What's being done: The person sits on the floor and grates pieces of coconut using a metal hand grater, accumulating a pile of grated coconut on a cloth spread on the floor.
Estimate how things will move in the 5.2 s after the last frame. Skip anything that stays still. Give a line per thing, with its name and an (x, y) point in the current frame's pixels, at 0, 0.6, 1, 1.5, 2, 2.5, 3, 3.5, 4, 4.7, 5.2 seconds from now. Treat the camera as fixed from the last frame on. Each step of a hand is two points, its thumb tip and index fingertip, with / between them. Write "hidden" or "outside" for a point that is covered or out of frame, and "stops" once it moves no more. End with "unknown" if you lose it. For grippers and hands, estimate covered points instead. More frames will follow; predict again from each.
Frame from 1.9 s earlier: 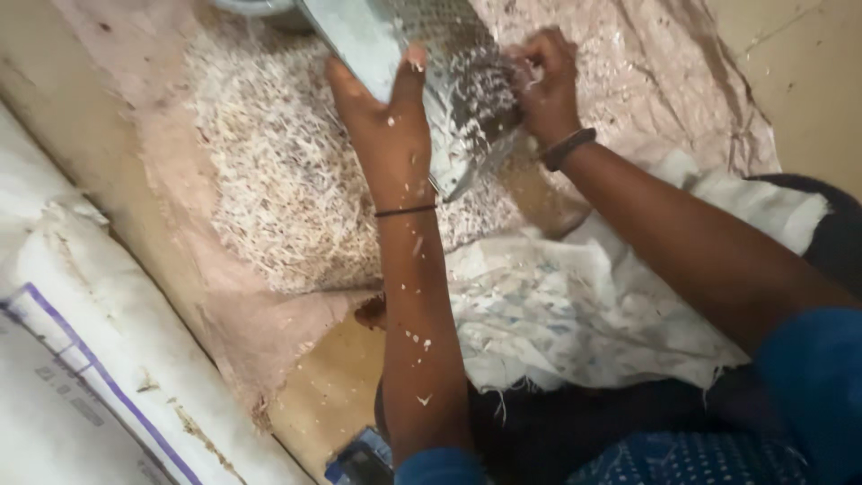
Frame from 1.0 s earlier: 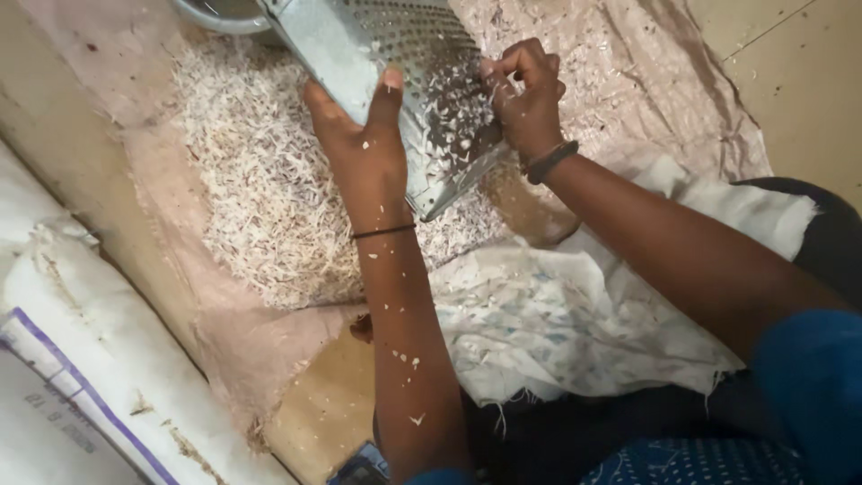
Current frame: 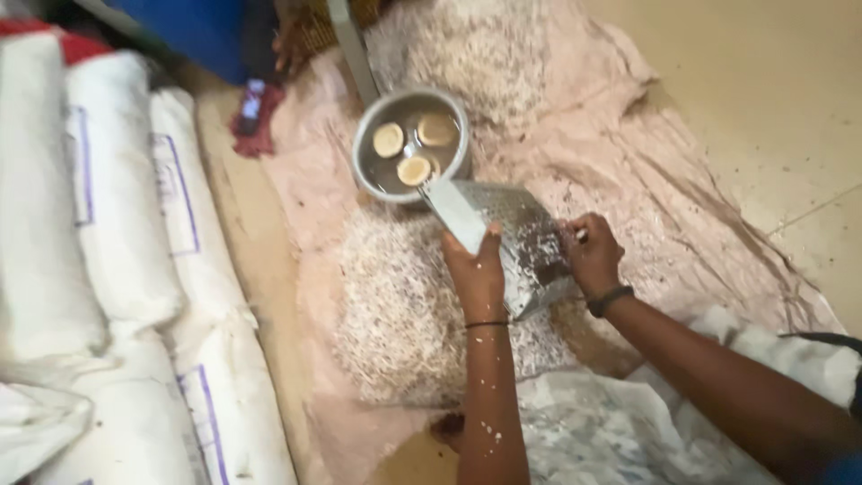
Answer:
metal hand grater: (506, 242) (510, 242) (515, 246) (513, 246) (503, 241) (499, 229) (502, 233) (501, 237) (501, 235) (520, 243) (536, 255)
small dark coconut piece: (566, 240) (570, 256) (574, 251) (577, 259) (562, 261) (565, 245) (574, 253) (570, 269) (579, 259) (570, 246) (576, 252)
left hand: (496, 226)/(472, 221) (495, 226)/(472, 222) (506, 228)/(477, 218) (506, 230)/(476, 222) (502, 226)/(474, 216) (500, 229)/(472, 220) (507, 228)/(476, 218) (509, 234)/(480, 229) (510, 231)/(476, 221) (510, 228)/(467, 209) (514, 227)/(491, 219)
right hand: (561, 228)/(572, 231) (577, 248)/(566, 234) (582, 235)/(581, 243) (575, 241)/(585, 251) (573, 258)/(577, 258) (565, 233)/(575, 241) (573, 234)/(582, 246) (579, 254)/(590, 271) (581, 245)/(593, 262) (572, 234)/(593, 253) (575, 232)/(598, 250)

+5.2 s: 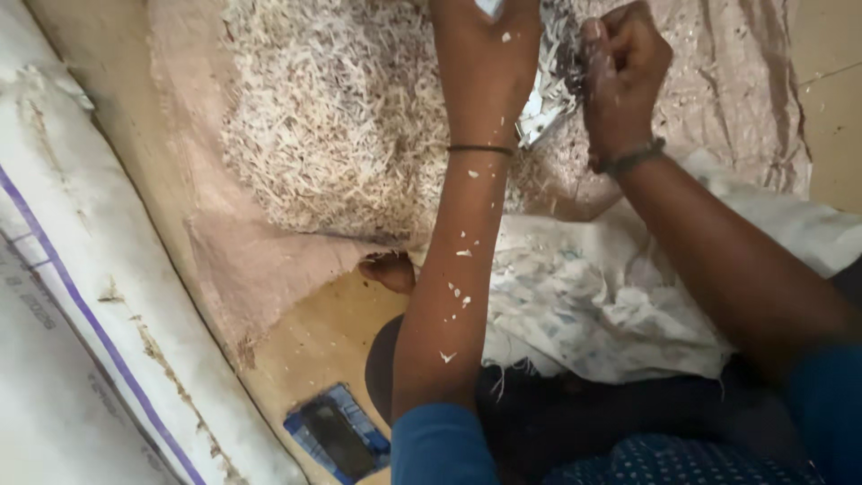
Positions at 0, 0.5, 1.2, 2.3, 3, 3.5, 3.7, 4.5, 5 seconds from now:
metal hand grater: (550, 47) (539, 38) (541, 20) (575, 76) (562, 30) (565, 57) (567, 67) (551, 27) (547, 30)
small dark coconut piece: (582, 61) (586, 69) (584, 52) (606, 67) (604, 71) (597, 65) (599, 79) (591, 57) (594, 61)
left hand: outside (531, 1)/outside outside outside/(551, 21) outside unknown
right hand: (593, 26)/(611, 62) (595, 23)/(613, 64) (596, 17)/(614, 55) (620, 73)/(611, 54) (631, 81)/(613, 66) (621, 71)/(601, 59) (628, 91)/(609, 76) (608, 60)/(592, 40) (618, 79)/(600, 53)

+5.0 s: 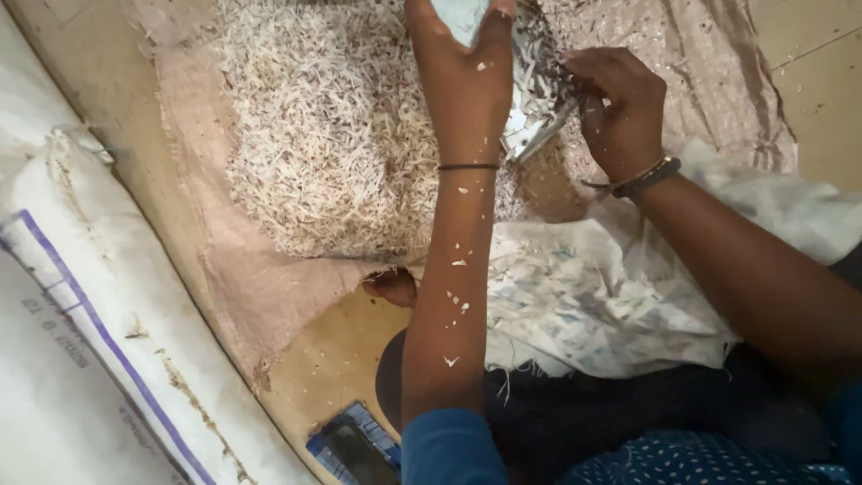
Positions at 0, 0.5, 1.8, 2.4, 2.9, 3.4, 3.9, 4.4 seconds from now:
metal hand grater: (519, 47) (511, 41) hidden hidden (503, 47) (476, 25) stops
small dark coconut piece: (568, 70) (562, 82) hidden hidden (556, 86) (551, 88) (542, 93) (547, 83)
right hand: (594, 85)/(573, 63) (580, 89)/(569, 88) (594, 84)/(592, 82) unknown

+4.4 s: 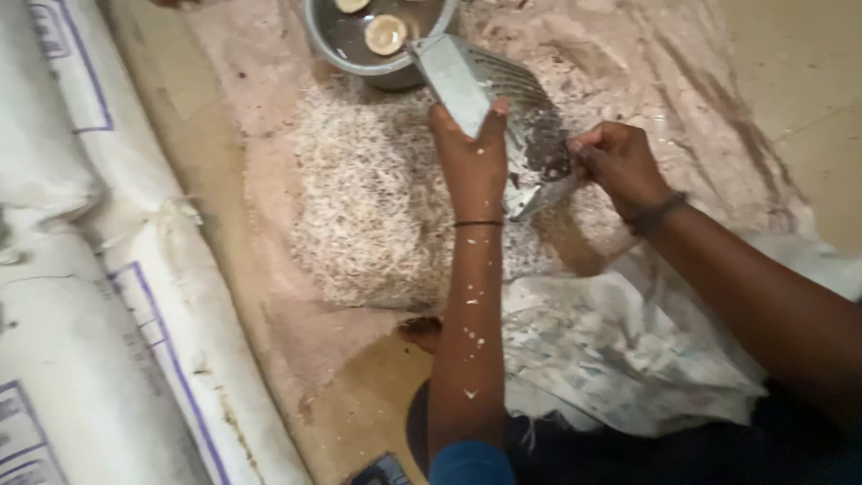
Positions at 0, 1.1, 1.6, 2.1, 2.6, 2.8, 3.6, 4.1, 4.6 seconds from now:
metal hand grater: (501, 119) (505, 117) (503, 118) (512, 126) (563, 127) (581, 139) (536, 168) (513, 85) (507, 86)
left hand: (505, 103)/(472, 100) (505, 105)/(472, 95) (505, 102)/(469, 90) (508, 102)/(471, 88) (565, 112)/(508, 88) (555, 124)/(511, 112) (505, 165)/(479, 137) (500, 111)/(431, 50) (478, 103)/(426, 62)
right hand: (573, 145)/(574, 148) (575, 146)/(574, 151) (574, 150)/(573, 151) (583, 133)/(587, 131) (710, 63)/(714, 46) (714, 46)/(717, 42) (704, 52)/(710, 55) (675, 65)/(682, 70) (676, 61)/(682, 64)

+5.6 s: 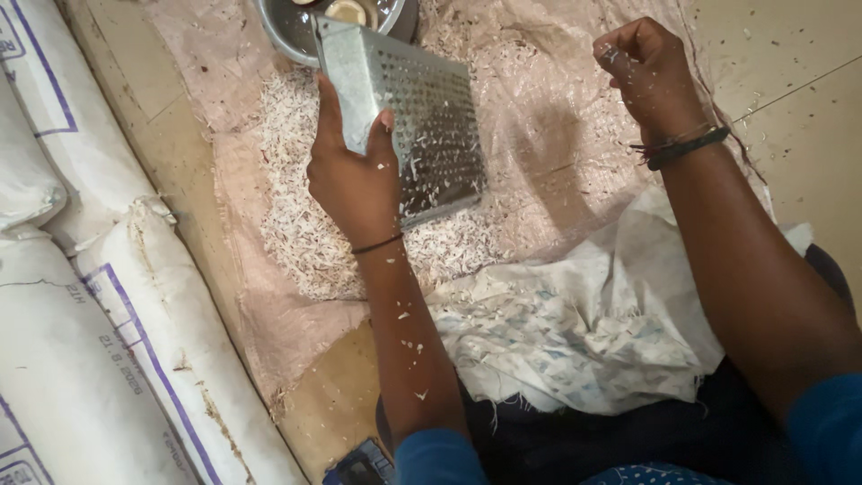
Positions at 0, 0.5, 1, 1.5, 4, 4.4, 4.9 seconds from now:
metal hand grater: (404, 124) (466, 169) (489, 135) (455, 244) (388, 135) (419, 145) (442, 157)
round coconut half: hidden hidden hidden (331, 98) hidden outside (551, 107)
left hand: (386, 110)/(315, 68) (412, 171)/(369, 152) (434, 144)/(389, 138) (399, 241)/(355, 224) (456, 177)/(369, 122) (487, 200)/(385, 134) (404, 139)/(342, 125)
right hand: (597, 50)/(606, 51) (587, 46)/(594, 43) (596, 52)/(602, 50) (532, 143)/(537, 144) unknown

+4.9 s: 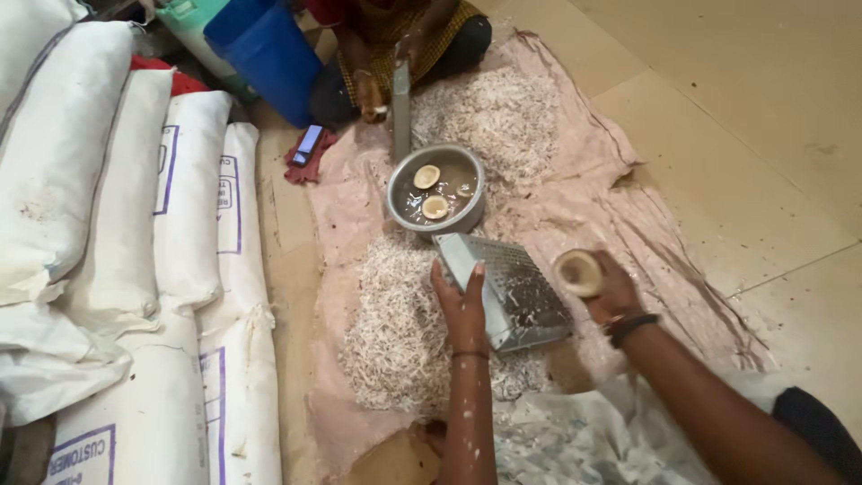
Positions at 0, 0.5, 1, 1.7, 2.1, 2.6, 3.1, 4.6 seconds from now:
metal hand grater: (505, 290) (492, 275) (494, 265) (504, 269) (498, 264) (495, 263) (498, 257) (549, 222)
round coconut half: (579, 273) (543, 294) (554, 275) (563, 293) (555, 283) (544, 292) (555, 275) hidden
left hand: (483, 274)/(441, 263) (484, 257)/(452, 238) (484, 247)/(445, 235) (491, 245)/(455, 228) (490, 244)/(459, 226) (493, 243)/(458, 225) (495, 235)/(460, 216) (580, 392)/(552, 342)
right hand: (578, 268)/(573, 261) (543, 289)/(549, 286) (545, 267)/(551, 267) (554, 273)/(557, 274) (550, 272)/(553, 273) (547, 282)/(552, 283) (547, 262)/(553, 263) (605, 201)/(599, 214)

